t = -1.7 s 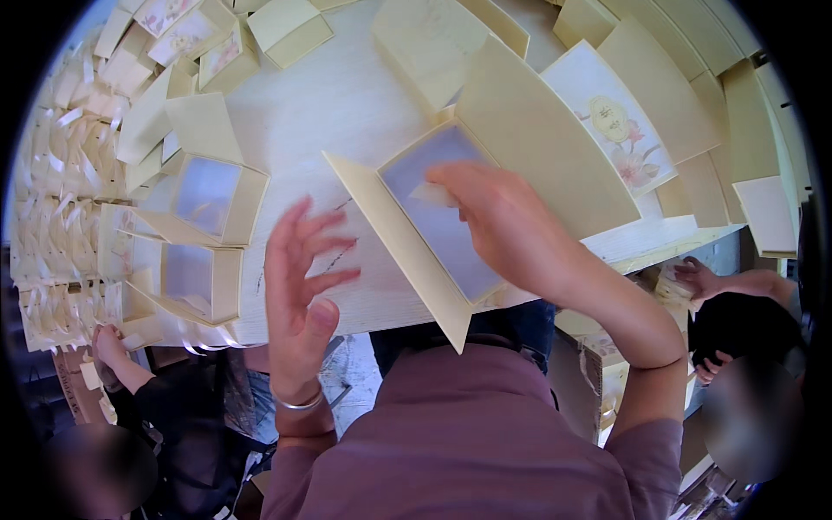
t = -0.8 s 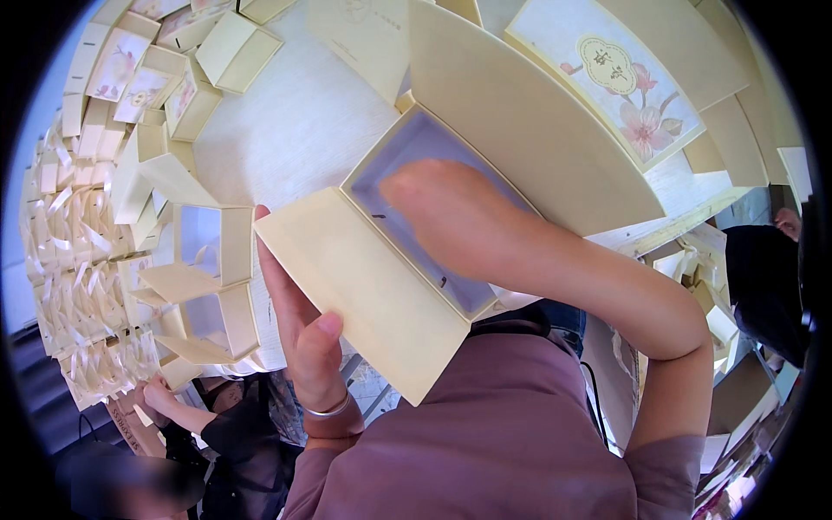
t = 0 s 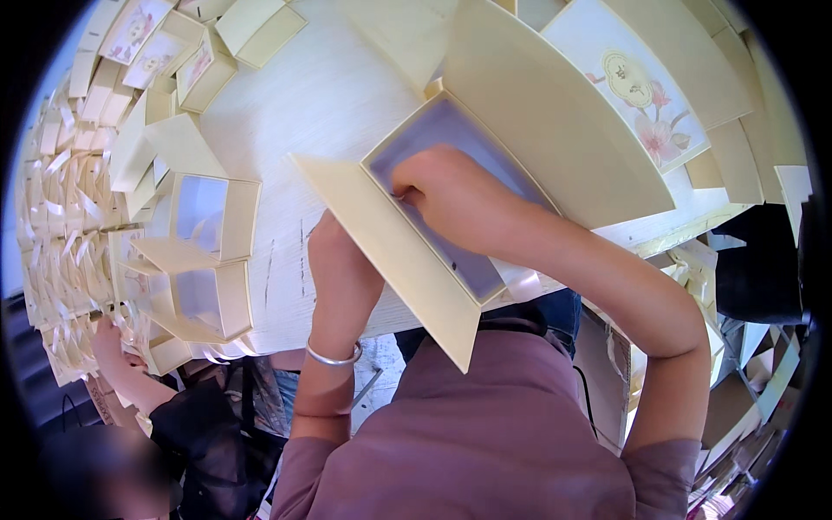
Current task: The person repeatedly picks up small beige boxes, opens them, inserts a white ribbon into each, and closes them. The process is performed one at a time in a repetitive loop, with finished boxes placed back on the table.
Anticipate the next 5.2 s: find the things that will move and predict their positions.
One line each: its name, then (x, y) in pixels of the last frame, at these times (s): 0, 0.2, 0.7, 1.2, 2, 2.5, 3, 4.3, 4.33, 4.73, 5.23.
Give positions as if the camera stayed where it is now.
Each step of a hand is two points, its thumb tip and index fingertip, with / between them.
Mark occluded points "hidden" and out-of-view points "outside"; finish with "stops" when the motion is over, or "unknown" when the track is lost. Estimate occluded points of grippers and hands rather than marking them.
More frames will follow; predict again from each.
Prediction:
beige gift box with floral lid: (449, 208) (439, 207) (465, 215) (465, 215) (465, 215) (465, 215) (452, 214) (442, 220) (441, 222) (446, 211) (470, 171)
white satin ribbon: (520, 281) (505, 285) (328, 240) (770, 328) (296, 346) (504, 225) (529, 172) (540, 152) (536, 154) (490, 172) (323, 318)
left hand: (393, 227)/(387, 205) (387, 224)/(383, 205) (243, 285)/(252, 284) (239, 278)/(244, 270) (312, 247)/(363, 280) (388, 361)/(395, 343) (448, 341)/(450, 305) (447, 340)/(447, 302) (447, 338)/(447, 302) (450, 312)/(448, 292) (225, 360)/(229, 357)
right hand: (413, 197)/(406, 196) (421, 193)/(409, 183) (528, 132)/(464, 78) unknown

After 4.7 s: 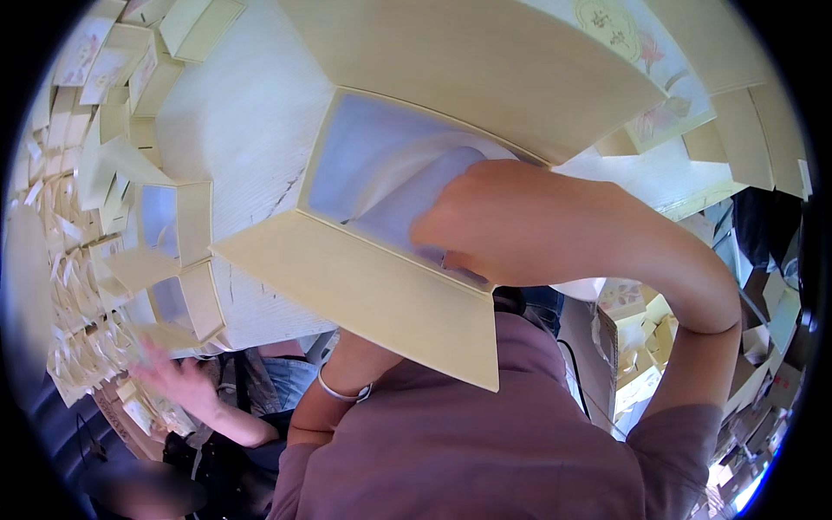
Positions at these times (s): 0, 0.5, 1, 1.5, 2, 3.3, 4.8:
beige gift box with floral lid: (406, 188) (400, 157) (352, 254) (191, 117) (133, 239) (154, 221) (154, 221)
white satin ribbon: (416, 159) (294, 303) (286, 341) (233, 297) (188, 319) stops
beige gift box with floral lid: (200, 26) (200, 26) (200, 26) (200, 26) (200, 26) (192, 11) (370, 198)
left hand: (416, 298)/(413, 276) (204, 357)/(207, 354) (248, 346)/(253, 353) (225, 310)/(227, 317) (216, 345)/(221, 347) (273, 287)/(239, 273) (323, 295)/(312, 190)
right hand: (468, 263)/(461, 247) (518, 124)/(467, 94) (435, 362)/(391, 291) (245, 186)/(244, 173) (189, 248)/(163, 240) (194, 44)/outside (411, 208)/(418, 112)

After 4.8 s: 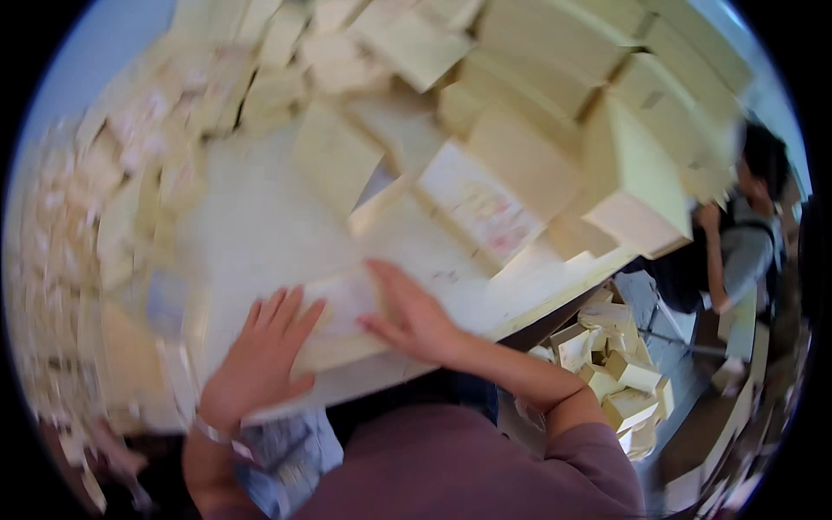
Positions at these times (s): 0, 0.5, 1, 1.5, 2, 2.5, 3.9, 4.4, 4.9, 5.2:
beige gift box with floral lid: (341, 316) (328, 311) (324, 343) (344, 340) (341, 324) (313, 329) (313, 329) (345, 324) stops
white satin ribbon: hidden hidden hidden (337, 329) (337, 324) (437, 331) (323, 338) (399, 338) (391, 343) (390, 346)
left hand: (306, 378)/(308, 304) (296, 360)/(295, 295) (278, 355)/(285, 325) (277, 371)/(284, 346) (265, 333)/(225, 288) (299, 437)/(321, 438) (264, 379)/(241, 359) (291, 336)/(283, 322) (294, 339)/(289, 326) (280, 331)/(283, 314)
right hand: (366, 322)/(370, 265) (359, 298)/(356, 279) (294, 301)/(302, 281) (420, 258)/(406, 246) (349, 279)/(347, 275) (625, 215)/(592, 213) (327, 347)/(331, 345) (332, 291)/(343, 292) (326, 291)/(334, 292) (322, 298)/(327, 299)

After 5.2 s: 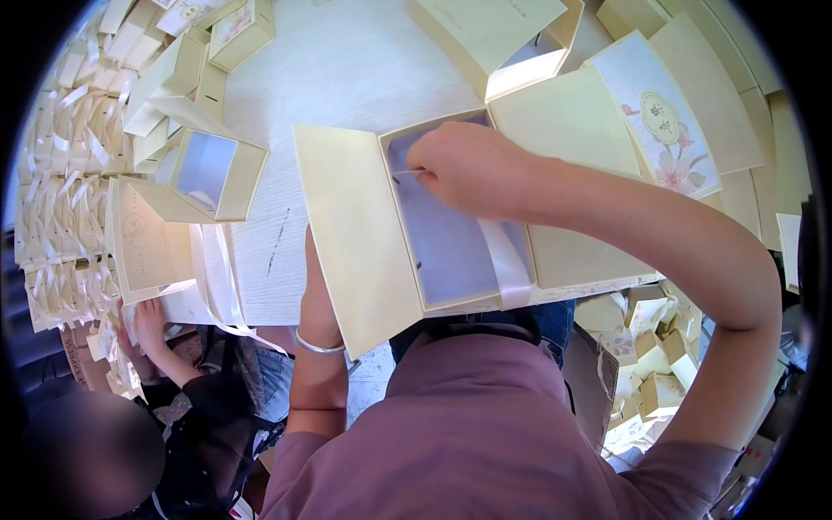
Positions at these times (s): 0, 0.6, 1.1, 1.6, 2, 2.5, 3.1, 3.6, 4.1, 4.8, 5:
beige gift box with floral lid: (451, 218) (451, 218) (452, 216) (452, 192) (452, 192) (452, 192) (452, 192) (411, 210) (405, 209) (408, 208) (413, 204)
white satin ribbon: (504, 257) (494, 256) (476, 257) (640, 66) (560, 135) (364, 247) (477, 315) (471, 324) stops
left hand: (367, 214)/(371, 188) (366, 218)/(371, 191) (367, 197)/(377, 178) (328, 160)/(348, 156) (210, 223)/(212, 211) (359, 266)/(326, 222) (321, 279)/(313, 265) (377, 287)/(367, 268) (374, 280)/(367, 261) (365, 275)/(362, 254) (361, 270)/(360, 250)
right hand: (430, 174)/(434, 177) (432, 177)/(432, 184) (420, 181)/(398, 176) unknown

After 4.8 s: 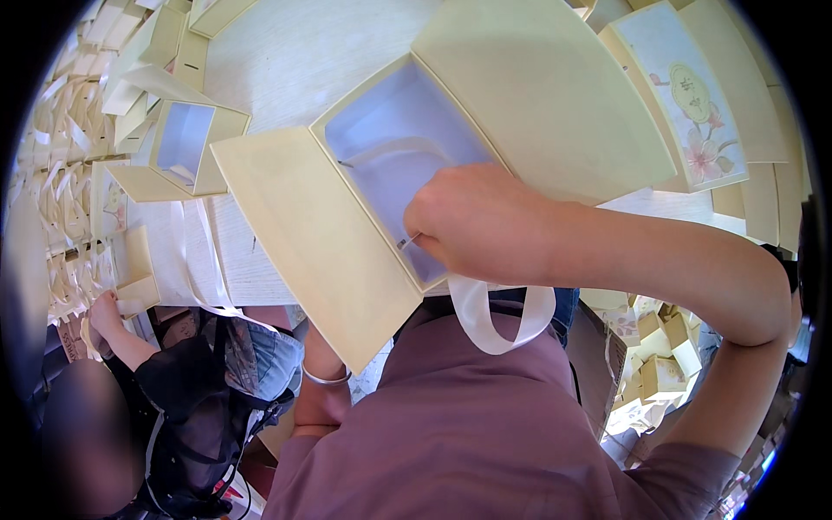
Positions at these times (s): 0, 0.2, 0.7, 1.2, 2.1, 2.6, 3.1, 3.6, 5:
beige gift box with floral lid: (406, 173) (411, 168) (429, 124) (347, 223) (166, 194) stops
white satin ribbon: (478, 315) (473, 310) (268, 262) (316, 333) (182, 286) stops
beige gift box with floral lid: (143, 62) (143, 62) (143, 62) (143, 62) (143, 62) (124, 36) (347, 121) (398, 163) (397, 151)
left hand: (358, 248)/(355, 225) (354, 242)/(353, 220) (167, 303)/(169, 299) (266, 342)/(271, 342) (333, 260)/(308, 250) (326, 238)/(307, 224) (307, 236)/(249, 194) (418, 163)/(398, 60) (267, 149)/(222, 102)
right hand: (440, 235)/(445, 239) (433, 244)/(427, 242) (462, 233)/(460, 138) (452, 232)/(451, 224) (166, 60)/(135, 42) (161, 36)/(135, 3) (414, 64)/(412, 57) (418, 263)/(446, 160) (470, 214)/(422, 148)

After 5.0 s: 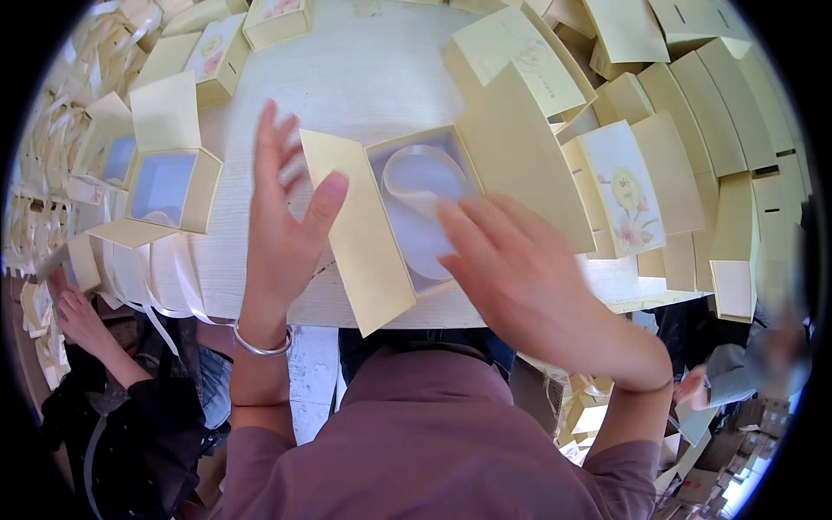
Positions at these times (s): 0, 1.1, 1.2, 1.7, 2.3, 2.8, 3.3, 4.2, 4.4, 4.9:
beige gift box with floral lid: (422, 208) (443, 229) (443, 229) (443, 229) (443, 229) (443, 229) (417, 214) (424, 191) (402, 187) (402, 187)
white satin ribbon: (416, 195) (694, 379) (707, 385) (683, 245) (473, 202) (495, 316) (467, 308) (435, 297) (435, 161) (571, 78)
left hand: (339, 177)/(297, 121) (613, 368)/(682, 206) (639, 376)/(709, 250) (521, 257)/(515, 257) (427, 176)/(432, 159) (407, 158)/(417, 129) (341, 222)/(335, 200) (341, 197)/(344, 186) (310, 169)/(322, 169) (327, 149)/(340, 149)
right hand: (473, 259)/(457, 209) (763, 372)/(773, 362) (765, 380)/(779, 366) (766, 296)/(765, 254) (517, 205)/(493, 183) (450, 166)/(445, 179) (430, 179)/(425, 186) (389, 204)/(365, 185) (487, 173)/(432, 110) unknown

